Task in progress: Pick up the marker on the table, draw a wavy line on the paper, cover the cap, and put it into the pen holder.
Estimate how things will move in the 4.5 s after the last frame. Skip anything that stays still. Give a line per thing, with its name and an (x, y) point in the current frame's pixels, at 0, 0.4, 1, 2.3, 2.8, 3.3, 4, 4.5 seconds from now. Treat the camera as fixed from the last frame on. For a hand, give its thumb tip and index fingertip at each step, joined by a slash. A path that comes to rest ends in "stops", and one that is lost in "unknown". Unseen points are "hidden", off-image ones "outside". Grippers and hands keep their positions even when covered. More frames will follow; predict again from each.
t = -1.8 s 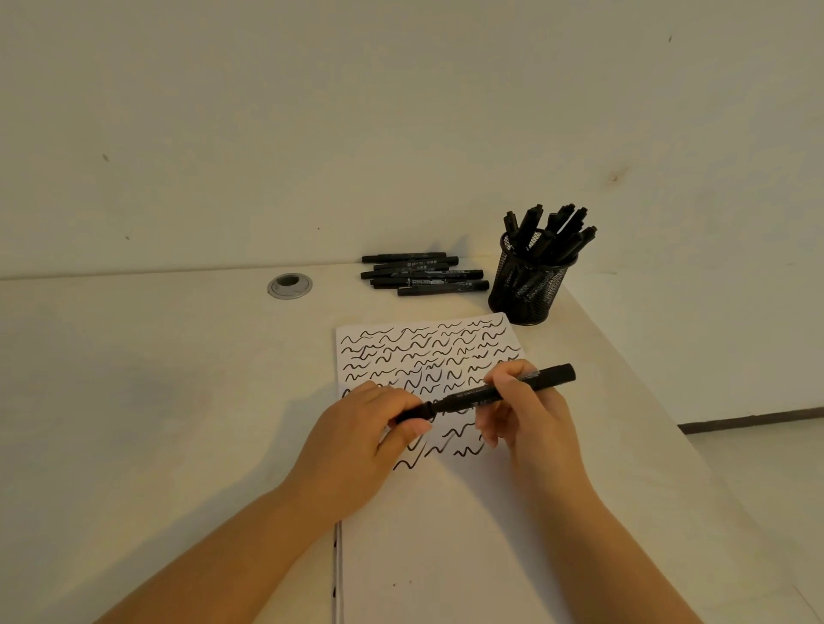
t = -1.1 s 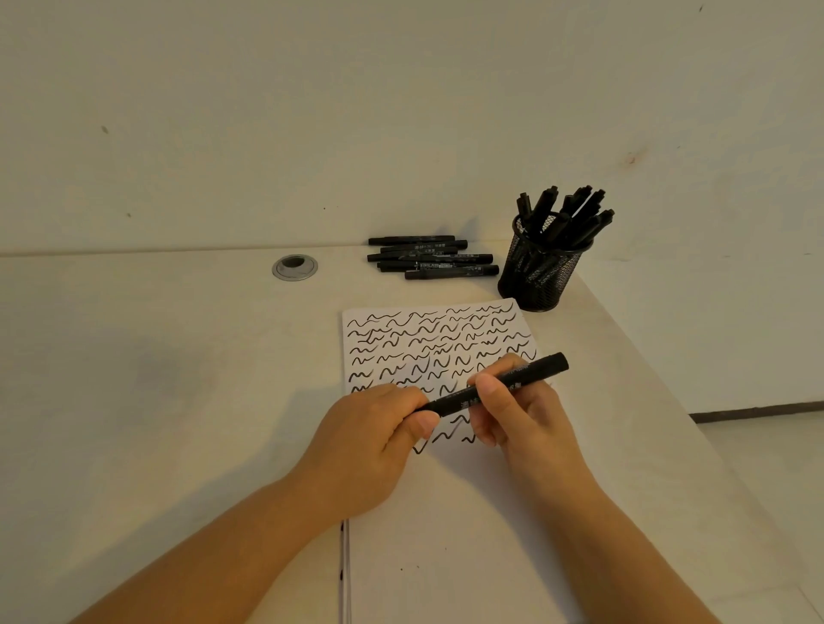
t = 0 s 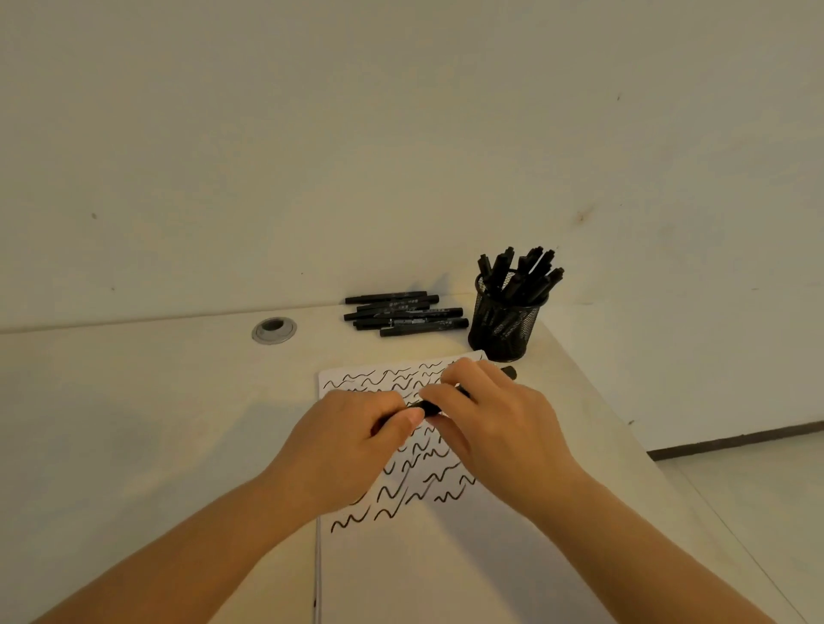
black marker: (444, 400) (522, 252) (536, 229) hidden hidden hidden hidden hidden
black marker: (385, 297) (385, 297) (393, 296) (420, 279) (462, 429) (623, 413) (579, 421) (566, 432)
left hand: (420, 405)/(395, 445) (415, 311)/(405, 328) (360, 291)/(363, 295) (383, 305)/(386, 300) (402, 426)/(372, 458) (362, 421)/(356, 472) (419, 442)/(419, 474) (414, 448)/(412, 477)
right hand: (428, 421)/(429, 401) (509, 252)/(512, 240) (526, 230)/(550, 182) (440, 289)/(439, 282) (430, 404)/(416, 438) (580, 391)/(568, 414) (540, 416)/(537, 424) (533, 434)/(531, 446)

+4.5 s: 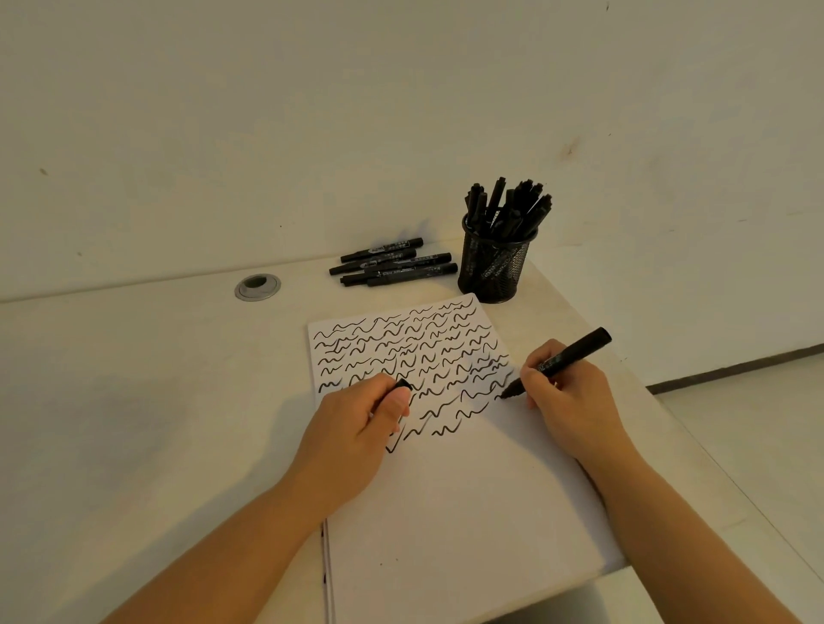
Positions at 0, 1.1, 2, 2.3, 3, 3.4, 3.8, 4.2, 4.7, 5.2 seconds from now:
black marker: (556, 363) (489, 354) (482, 388) (492, 393) (494, 404) (466, 388) (446, 340) (515, 221) (532, 179) (514, 208)
left hand: (406, 387)/(406, 417) (408, 392)/(413, 402) (428, 408)/(424, 414) (435, 412)/(420, 430) (435, 435)/(429, 459) (421, 413)/(423, 436) (427, 356)/(395, 398) (421, 284)/(403, 306) (379, 251)/(380, 252) (388, 260)/(385, 263)
right hand: (524, 369)/(522, 380) (474, 333)/(455, 351) (449, 363)/(449, 398) (455, 377)/(457, 410) (450, 390)/(455, 423) (449, 341)/(452, 418) (440, 360)/(433, 338) (491, 225)/(491, 214) (518, 183)/(539, 128) (510, 202)/(504, 169)

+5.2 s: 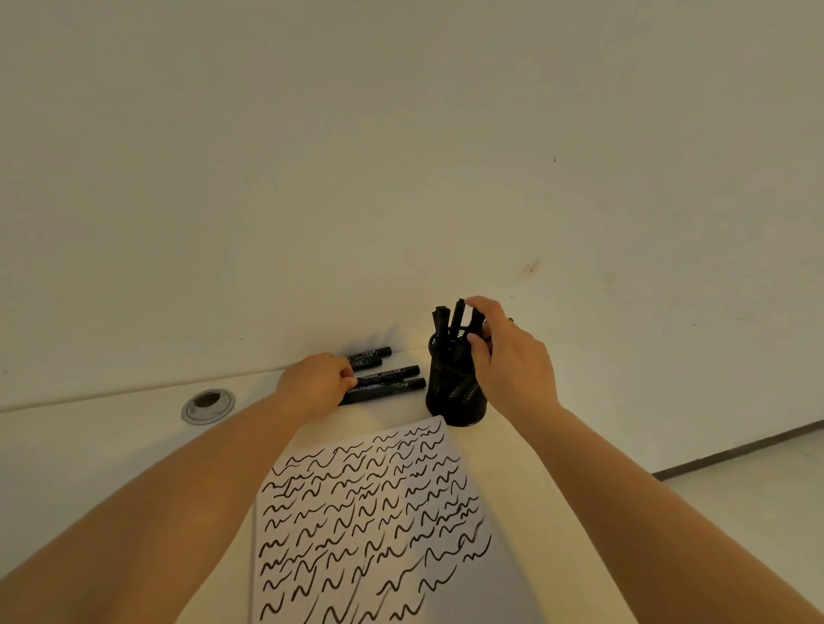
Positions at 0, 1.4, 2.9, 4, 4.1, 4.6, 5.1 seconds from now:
black marker: (377, 378) (373, 622) outside outside outside outside outside
left hand: (353, 373)/(350, 375) (325, 619)/(314, 590) (259, 593)/(282, 611) outside outside outside outside
right hand: (475, 331)/(467, 299) (373, 540)/(336, 591) (332, 615)/outside (357, 600)/outside (357, 602)/outside outside outside

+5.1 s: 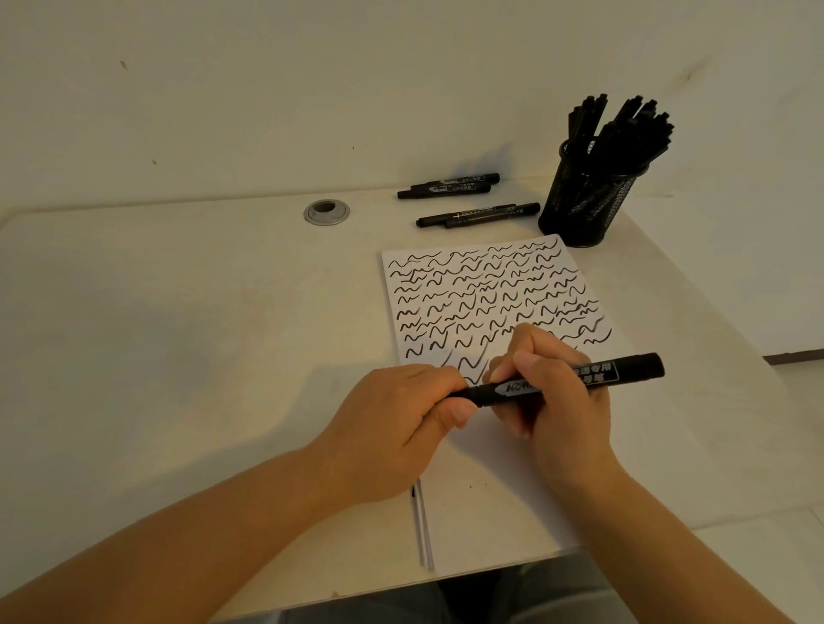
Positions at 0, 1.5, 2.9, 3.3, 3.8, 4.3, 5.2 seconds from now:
black marker: (556, 381) (504, 302) (611, 124) hidden hidden hidden hidden
black marker: (443, 192) (443, 192) (449, 198) (452, 176) (560, 247) (541, 334) (537, 364)
left hand: (476, 395)/(464, 419) (463, 307)/(470, 332) (429, 190)/(419, 186) (430, 175)/(419, 177) (526, 257)/(527, 253) (484, 356)/(457, 362) (423, 336)/(435, 349)
right hand: (514, 362)/(508, 398) (491, 310)/(502, 316) (613, 101)/(615, 128) (621, 102)/(629, 78) (542, 205)/(526, 236) (520, 304)/(512, 335) (499, 366)/(501, 372)

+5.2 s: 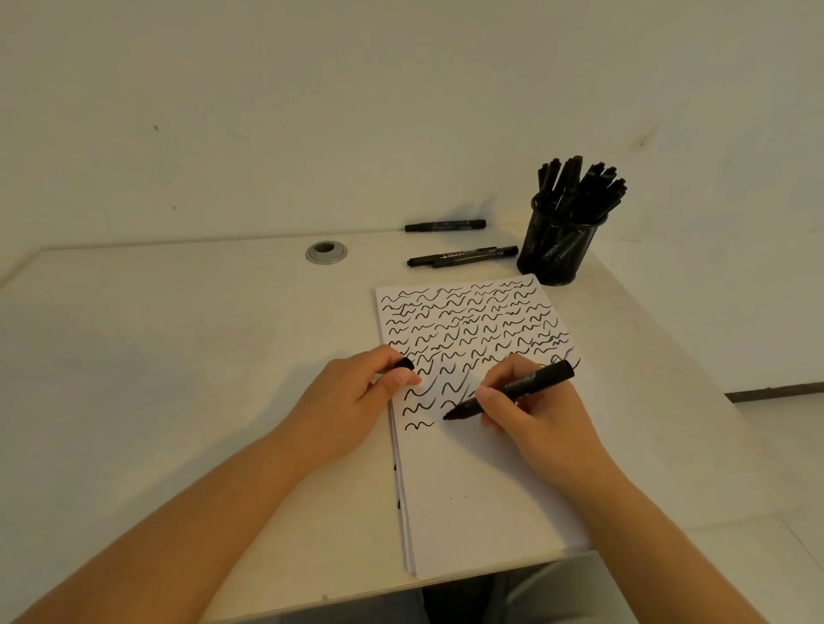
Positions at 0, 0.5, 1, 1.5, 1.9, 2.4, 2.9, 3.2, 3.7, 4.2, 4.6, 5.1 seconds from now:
black marker: (510, 390) (585, 368) (505, 333) (488, 350) (475, 359) (502, 382) (512, 393) (515, 397) (487, 367) (463, 335) (530, 197) (620, 152)
left hand: (409, 364)/(420, 376) (414, 371)/(421, 379) (413, 386)/(423, 377) (416, 389)/(426, 379) (420, 393)/(430, 386) (439, 399)/(438, 408) (445, 412)/(442, 448) (446, 416)/(441, 454) (424, 386)/(443, 397) (445, 333)/(443, 340) (468, 220)/(459, 217) (418, 218)/(422, 210)
right hand: (476, 391)/(476, 396) (549, 350)/(557, 364) (503, 312)/(486, 326) (483, 337)/(476, 351) (468, 346)/(462, 359) (472, 364)/(472, 399) (479, 374)/(474, 408) (477, 379)/(471, 414) (490, 336)/(485, 341) (447, 337)/(454, 337) (519, 202)/(523, 181) (617, 150)/(663, 94)

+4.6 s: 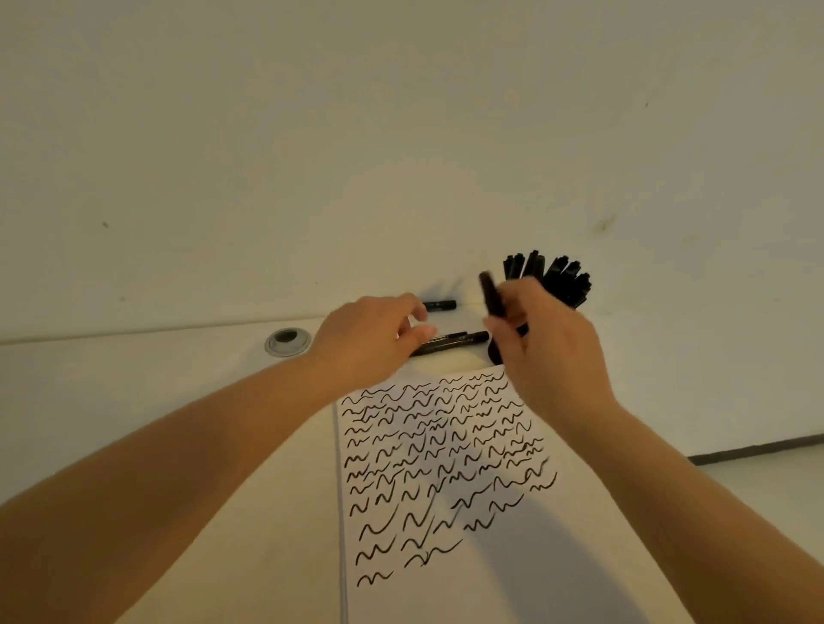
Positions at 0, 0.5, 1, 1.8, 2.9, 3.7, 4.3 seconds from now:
black marker: (494, 306) (584, 257) (538, 301) hidden hidden hidden hidden
black marker: (431, 306) (431, 306) (420, 305) (463, 310) (660, 481) (579, 482) (542, 516)
left hand: (434, 321)/(426, 313) (388, 300)/(393, 290) (388, 308)/(386, 298) (423, 321)/(421, 314) (352, 496)/(340, 562) (405, 474)/(404, 520) (409, 495)/(409, 530)
right hand: (483, 309)/(488, 286) (582, 251)/(622, 202) (532, 303)/(530, 277) (470, 356)/(468, 347) (612, 447)/(624, 497) (520, 463)/(526, 494) (483, 514)/(503, 538)

